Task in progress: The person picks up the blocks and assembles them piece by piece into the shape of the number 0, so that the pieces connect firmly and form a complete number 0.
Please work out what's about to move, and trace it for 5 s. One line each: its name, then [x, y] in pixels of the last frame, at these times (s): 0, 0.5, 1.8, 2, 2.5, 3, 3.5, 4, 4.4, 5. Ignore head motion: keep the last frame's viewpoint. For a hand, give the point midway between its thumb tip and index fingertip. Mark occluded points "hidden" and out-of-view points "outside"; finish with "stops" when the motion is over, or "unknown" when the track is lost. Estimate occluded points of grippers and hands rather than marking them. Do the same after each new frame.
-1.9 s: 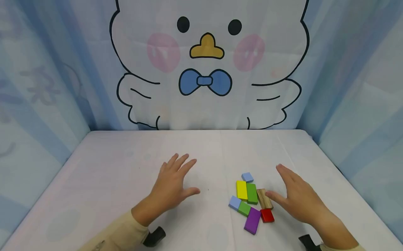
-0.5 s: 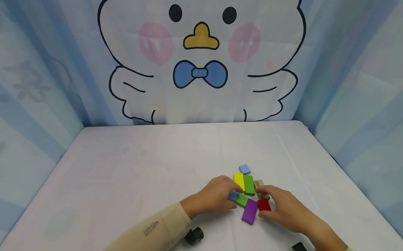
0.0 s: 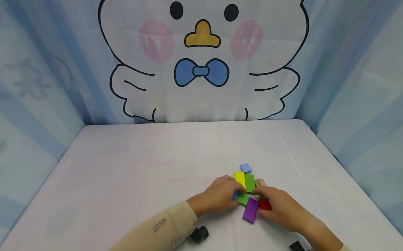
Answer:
purple rectangular block: [251, 211] [250, 210] [251, 213] [252, 211] [253, 211] [254, 211] [255, 214] stops
red square block: [265, 204] [264, 205] hidden hidden [265, 189] stops
small green square block: [242, 199] [243, 201] [239, 206] [239, 206] [239, 206] [238, 206] [239, 207] stops
light blue square block: [236, 195] hidden hidden hidden hidden [236, 186] stops
left hand: [243, 198] [244, 198] [240, 204] [240, 206] [240, 206] [239, 206] [240, 207] [242, 207] stops
right hand: [254, 203] [252, 206] [252, 210] [253, 208] [254, 208] [256, 209] [259, 213] [260, 215] stops

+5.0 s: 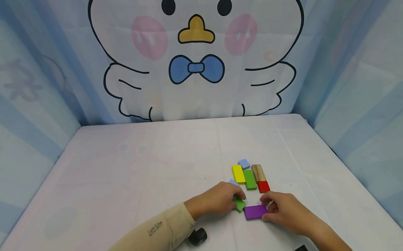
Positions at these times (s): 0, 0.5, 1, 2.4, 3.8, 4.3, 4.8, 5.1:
left hand: [242, 203] [242, 204] [242, 204] [247, 208] stops
right hand: [261, 210] [260, 211] [261, 212] [265, 203] [266, 187] stops

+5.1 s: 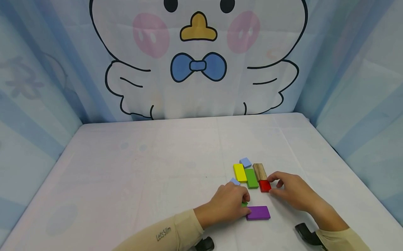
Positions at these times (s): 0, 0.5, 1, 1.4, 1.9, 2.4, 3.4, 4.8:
red square block: [265, 185] [265, 186] [265, 185] [264, 184] [266, 183] [267, 187] [268, 196] [267, 201]
right hand: [268, 186] [268, 186] [267, 184] [266, 183] [268, 183] [269, 187] [269, 196] [268, 201]

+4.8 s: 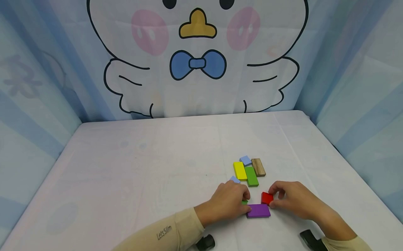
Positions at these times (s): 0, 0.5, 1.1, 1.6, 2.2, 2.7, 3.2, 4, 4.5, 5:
right hand: [269, 199] [269, 199] [268, 199] [268, 196] [265, 181] [262, 170] [260, 167] [259, 167] [262, 168] [263, 171]

